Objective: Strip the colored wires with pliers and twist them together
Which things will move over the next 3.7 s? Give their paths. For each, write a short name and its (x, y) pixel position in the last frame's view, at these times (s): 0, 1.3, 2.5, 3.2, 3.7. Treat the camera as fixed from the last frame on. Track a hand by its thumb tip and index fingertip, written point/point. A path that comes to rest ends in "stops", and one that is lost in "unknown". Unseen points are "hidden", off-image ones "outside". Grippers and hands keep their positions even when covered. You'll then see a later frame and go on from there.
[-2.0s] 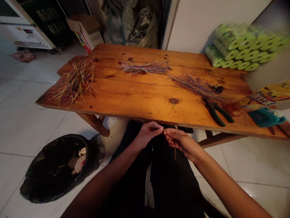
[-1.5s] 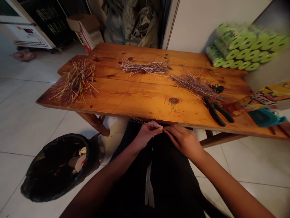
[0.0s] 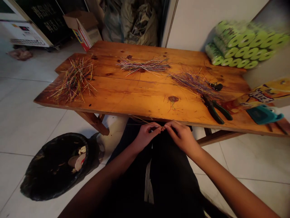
left hand: (162, 128)/(163, 132) (159, 124)/(160, 125) (162, 126)/(163, 128) (160, 127)/(161, 128) (158, 135)/(161, 137)
right hand: (166, 126)/(164, 129) (164, 124)/(162, 129) (169, 130)/(165, 127) (165, 127)/(162, 130) (172, 130)/(167, 129)

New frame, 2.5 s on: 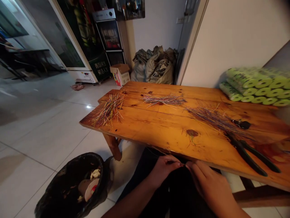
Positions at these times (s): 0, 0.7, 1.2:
left hand: (182, 164)/(184, 166) (181, 165)/(181, 166) (180, 175)/(183, 177)
right hand: (192, 170)/(187, 166) (186, 165)/(182, 168) (195, 171)/(189, 169)

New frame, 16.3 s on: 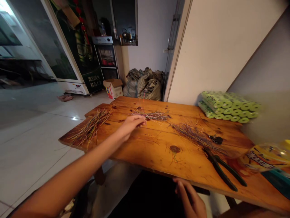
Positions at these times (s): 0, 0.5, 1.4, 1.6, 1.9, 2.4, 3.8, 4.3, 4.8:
bunch of thin red wires: hidden (167, 169) (169, 180) (174, 180) (169, 176) (161, 172) (176, 168) (176, 172) (174, 175)
left hand: (145, 120)/(146, 123) (170, 169)/(167, 171) (172, 189)/(168, 188) (172, 200)/(169, 200) (168, 205)/(168, 207) (164, 174)/(161, 173) (172, 186)/(175, 186) stops
right hand: (175, 180)/(171, 176) (165, 151)/(165, 148) (172, 153)/(169, 154) (186, 152)/(184, 152) (241, 146)/(238, 146) unknown

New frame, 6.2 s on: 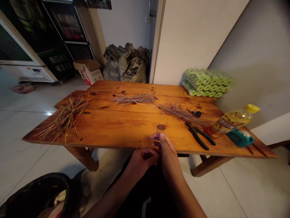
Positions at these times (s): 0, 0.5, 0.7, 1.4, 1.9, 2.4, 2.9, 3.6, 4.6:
bunch of thin red wires: (159, 151) (173, 160) (180, 170) (176, 173) (177, 173) (162, 154) (157, 144) (156, 147) (141, 148)
single thin red wire: (130, 122) (130, 122) (130, 122) (123, 136) (118, 139) (131, 135) hidden hidden hidden
left hand: (161, 156)/(158, 159) (146, 142)/(146, 144) (122, 126)/(124, 123) (120, 148)/(123, 141) (118, 141)/(120, 140) (132, 136)/(132, 132) (151, 155)/(150, 152) (154, 149)/(157, 149) (142, 143)/(138, 144)
right hand: (162, 133)/(152, 138) (174, 140)/(166, 138) (182, 149)/(174, 146) (177, 152)/(170, 151) (177, 153)/(169, 151) (165, 136)/(160, 133) (161, 125)/(155, 122) (159, 130)/(154, 142) (156, 148)/(157, 138)

